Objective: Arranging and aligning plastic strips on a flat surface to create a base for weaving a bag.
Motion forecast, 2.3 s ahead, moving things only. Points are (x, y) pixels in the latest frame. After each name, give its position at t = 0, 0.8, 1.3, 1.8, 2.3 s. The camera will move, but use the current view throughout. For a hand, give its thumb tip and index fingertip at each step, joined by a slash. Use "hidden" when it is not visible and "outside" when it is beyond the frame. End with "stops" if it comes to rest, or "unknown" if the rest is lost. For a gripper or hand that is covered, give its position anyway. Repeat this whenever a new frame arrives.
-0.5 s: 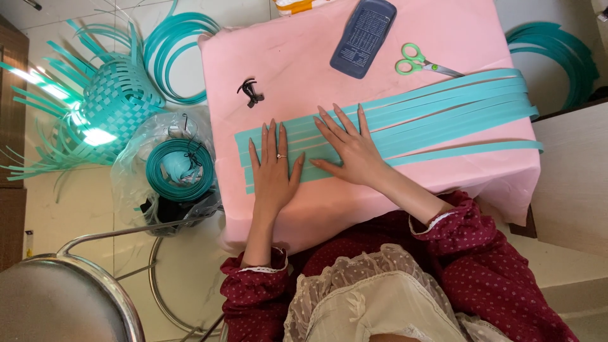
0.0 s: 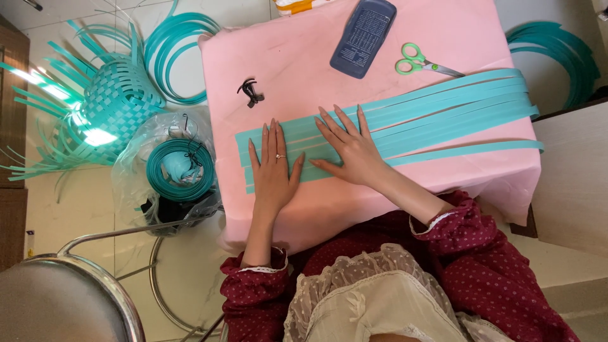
left hand: (304, 155)/(281, 126) (300, 155)/(279, 126) (292, 166)/(274, 136) (295, 160)/(282, 134) (256, 170)/(212, 154)
right hand: (311, 162)/(314, 120) (299, 159)/(292, 129) (302, 157)/(291, 130) unknown

